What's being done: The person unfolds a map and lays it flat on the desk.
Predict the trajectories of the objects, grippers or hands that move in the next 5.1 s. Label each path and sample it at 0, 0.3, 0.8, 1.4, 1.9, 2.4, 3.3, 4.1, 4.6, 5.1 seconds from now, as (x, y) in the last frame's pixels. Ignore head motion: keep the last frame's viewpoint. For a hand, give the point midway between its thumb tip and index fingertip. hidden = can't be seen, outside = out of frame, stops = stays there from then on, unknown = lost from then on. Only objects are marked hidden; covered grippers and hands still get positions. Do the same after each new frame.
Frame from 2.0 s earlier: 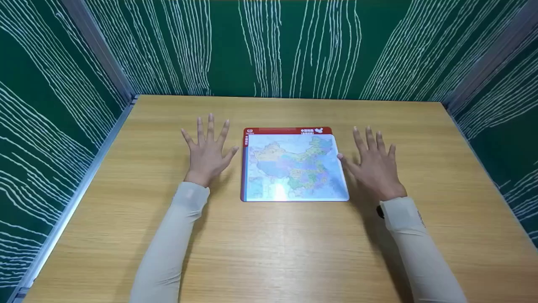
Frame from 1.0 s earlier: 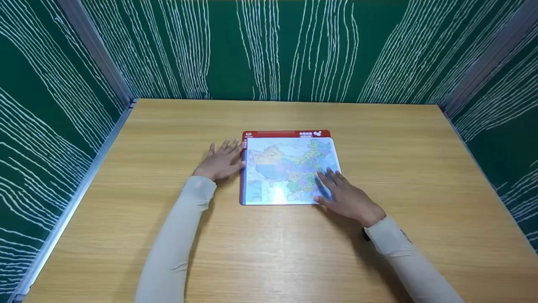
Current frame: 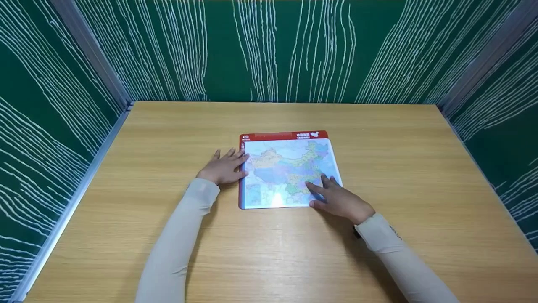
right hand: (320, 191) (321, 191) (322, 190) (324, 188) (325, 186) (326, 184) (328, 181) (328, 180) (320, 181) (312, 193)

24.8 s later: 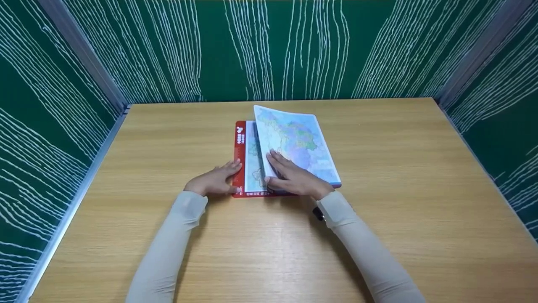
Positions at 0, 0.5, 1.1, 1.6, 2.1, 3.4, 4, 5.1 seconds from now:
right hand: (277, 164) (283, 163) (289, 161) unknown

